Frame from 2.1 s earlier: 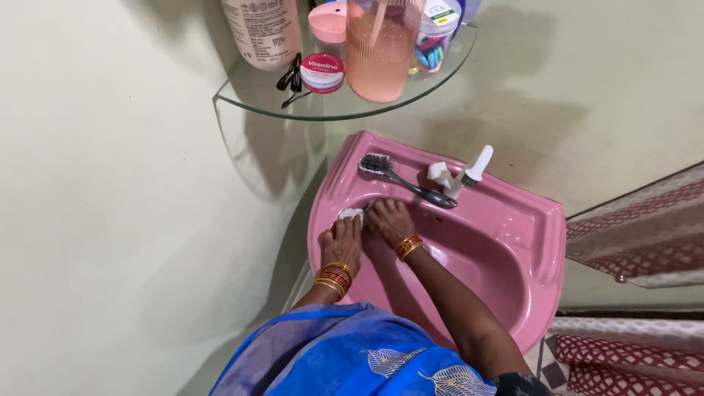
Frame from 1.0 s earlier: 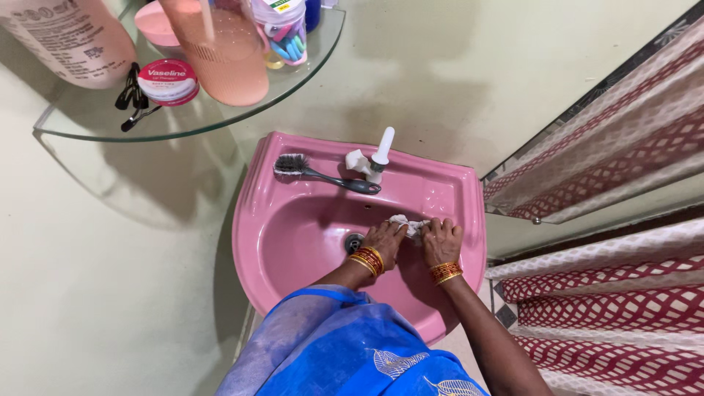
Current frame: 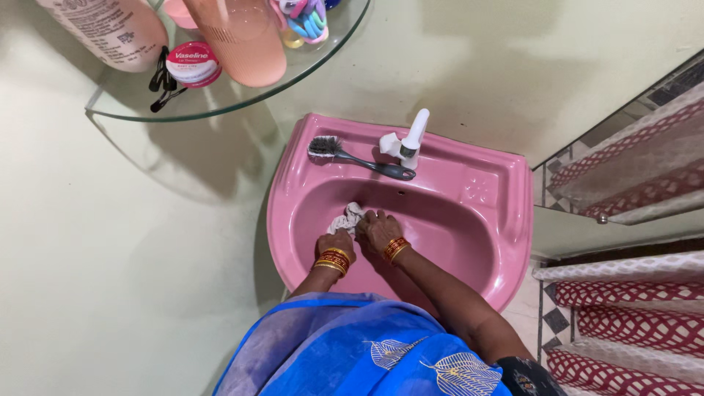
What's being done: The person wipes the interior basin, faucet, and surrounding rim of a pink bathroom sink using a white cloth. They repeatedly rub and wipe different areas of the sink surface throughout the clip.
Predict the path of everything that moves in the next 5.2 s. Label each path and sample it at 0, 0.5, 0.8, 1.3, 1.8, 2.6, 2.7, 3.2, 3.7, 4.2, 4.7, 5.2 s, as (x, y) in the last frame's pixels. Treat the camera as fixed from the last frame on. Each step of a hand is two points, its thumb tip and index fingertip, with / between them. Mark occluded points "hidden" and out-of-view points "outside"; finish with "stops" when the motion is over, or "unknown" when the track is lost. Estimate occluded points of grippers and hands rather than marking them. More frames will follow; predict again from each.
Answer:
white cloth: (348, 220) (423, 260) (419, 272) (380, 293) (406, 278) (343, 236) (336, 243) (402, 299) (454, 279) (396, 255) (342, 220) (368, 276)
left hand: (349, 248)/(340, 237) (436, 303)/(429, 296) (411, 301)/(403, 302) (354, 294)/(347, 290) (403, 299)/(401, 283) (344, 258)/(342, 261) (344, 270)/(344, 270) (399, 308)/(398, 308) (463, 301)/(454, 291) (402, 275)/(393, 265) (337, 235)/(328, 223) (364, 281)/(356, 284)
right hand: (363, 237)/(366, 226) (450, 251)/(456, 254) (439, 294)/(450, 288) (401, 319)/(405, 318) (429, 290)/(437, 273) (350, 252)/(349, 222) (342, 257)/(337, 232) (407, 304)/(396, 298) (457, 268)/(455, 261) (410, 255)/(408, 244) (365, 218)/(364, 210) (371, 289)/(368, 281)

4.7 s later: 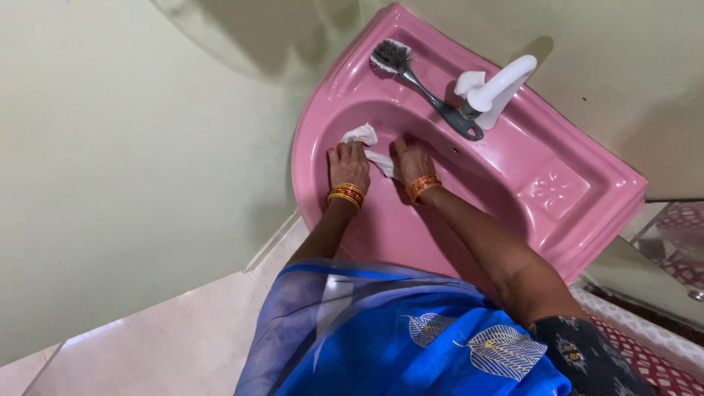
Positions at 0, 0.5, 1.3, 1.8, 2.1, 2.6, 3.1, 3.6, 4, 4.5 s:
white cloth: (371, 151) (374, 219) (441, 254) (493, 156) (492, 138) (508, 142) (536, 178) (553, 169) (540, 194) (555, 187)
left hand: (358, 164)/(354, 147) (368, 221)/(359, 221) (440, 264)/(442, 248) (467, 222)/(483, 177) (474, 206)/(488, 154) (486, 198)/(505, 163) (501, 209)/(519, 192) (523, 203)/(552, 174) (509, 215)/(521, 207) (513, 222)/(546, 179)
right hand: (397, 157)/(400, 148) (372, 232)/(373, 223) (445, 268)/(448, 252) (498, 196)/(499, 168) (491, 184)/(498, 146) (513, 180)/(523, 170) (530, 213)/(544, 201) (553, 198)/(563, 189) (541, 229)/(545, 213) (532, 237)/(547, 217)

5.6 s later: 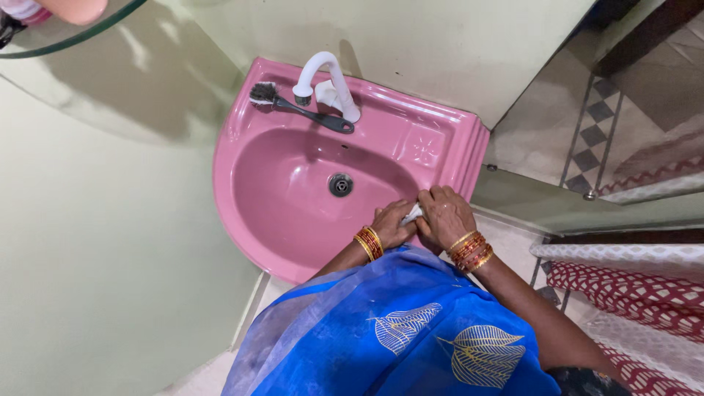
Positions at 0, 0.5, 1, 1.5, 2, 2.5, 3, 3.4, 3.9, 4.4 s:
white cloth: (414, 212) (407, 192) (398, 142) (369, 109) (374, 122) (366, 79) (356, 91) hidden hidden hidden
dark gray scrub brush: (303, 111) (303, 111) (303, 111) (303, 111) (303, 111) (285, 89) (263, 72) (268, 69) stops
left hand: (418, 226)/(420, 214) (405, 201)/(410, 183) (392, 156)/(393, 129) (373, 135)/(368, 112) (363, 128)/(357, 112) (336, 118)/(333, 108) (316, 106)/(313, 86) (330, 122)/(334, 111) (350, 139)/(346, 117) (304, 128)/(282, 99)
right hand: (420, 220)/(426, 201) (418, 198)/(417, 180) (403, 136)/(410, 134) (375, 113)/(376, 102) (379, 124)/(382, 107) (375, 83)/(375, 68) (359, 97)/(365, 92) (351, 97)/(350, 83) (351, 123)/(351, 113) (297, 116)/(290, 101)

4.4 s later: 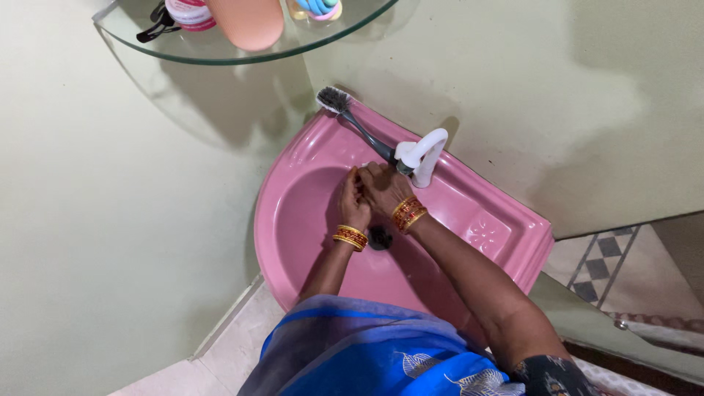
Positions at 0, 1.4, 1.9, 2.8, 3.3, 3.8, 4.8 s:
white cloth: hidden (462, 246) (418, 221) (390, 211) (460, 254) (423, 268) (338, 301)
left hand: (363, 198)/(353, 166) (455, 294)/(445, 244) (432, 268)/(410, 228) (405, 253)/(401, 244) (452, 293)/(448, 281) (448, 326)/(445, 313) (326, 307)/(320, 300)
right hand: (364, 188)/(364, 172) (467, 282)/(456, 247) (420, 248)/(414, 225) (396, 235)/(395, 226) (460, 273)/(466, 271) (452, 321)/(465, 310) (343, 309)/(335, 296)

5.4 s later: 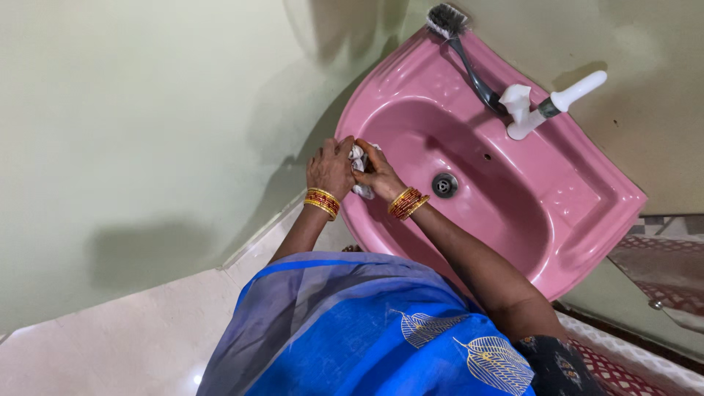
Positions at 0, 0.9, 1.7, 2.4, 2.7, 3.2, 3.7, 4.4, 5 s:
white cloth: (362, 167) (338, 143) (394, 256) (511, 287) (547, 292) (568, 291) (582, 272) (647, 250) (660, 234)
left hand: (346, 166)/(350, 138) (325, 159)/(331, 154) (387, 258)/(394, 260) (490, 308)/(489, 303) (520, 311)/(519, 306) (540, 310)/(539, 304) (544, 317)/(580, 283) (537, 316)/(584, 276) (533, 312)/(580, 274)
right hand: (351, 174)/(355, 138) (333, 163)/(333, 142) (399, 266)/(397, 250) (533, 327)/(528, 314) (563, 318)/(564, 307) (561, 292)/(572, 279) (579, 266)/(604, 264) (630, 250)/(641, 237) (638, 228)/(653, 218)

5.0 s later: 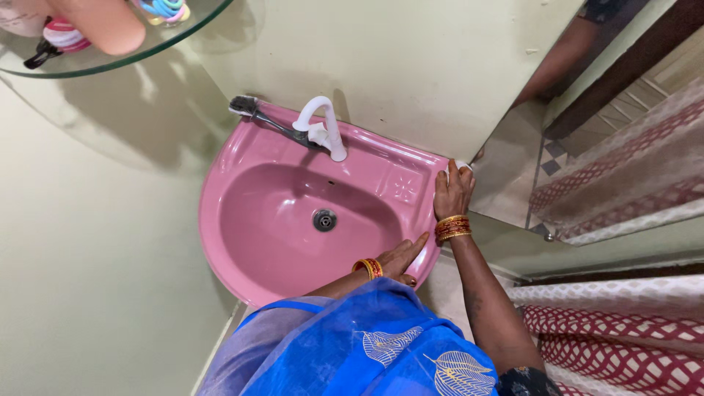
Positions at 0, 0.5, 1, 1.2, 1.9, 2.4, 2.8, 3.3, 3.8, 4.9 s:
white cloth: (461, 168) (429, 150) (414, 203) (408, 185) (418, 166) (401, 171) (377, 162) (358, 159) (411, 174) (404, 127)
left hand: (412, 284)/(424, 231) (413, 275)/(426, 225) (417, 274)/(424, 243) (418, 256)/(418, 231) (402, 239)/(405, 212) (391, 236)/(390, 212) (387, 228)/(385, 205) (357, 203)/(346, 165) (391, 223)/(396, 178) (406, 184)/(406, 144)
right hand: (440, 173)/(452, 160) (413, 173)/(414, 169) (408, 224)/(404, 215) (407, 193)/(407, 187) (402, 177)/(417, 169) (391, 190)/(399, 171) (378, 183)/(375, 163) (368, 186)/(354, 165) (403, 200)/(404, 183) (410, 139)/(407, 121)

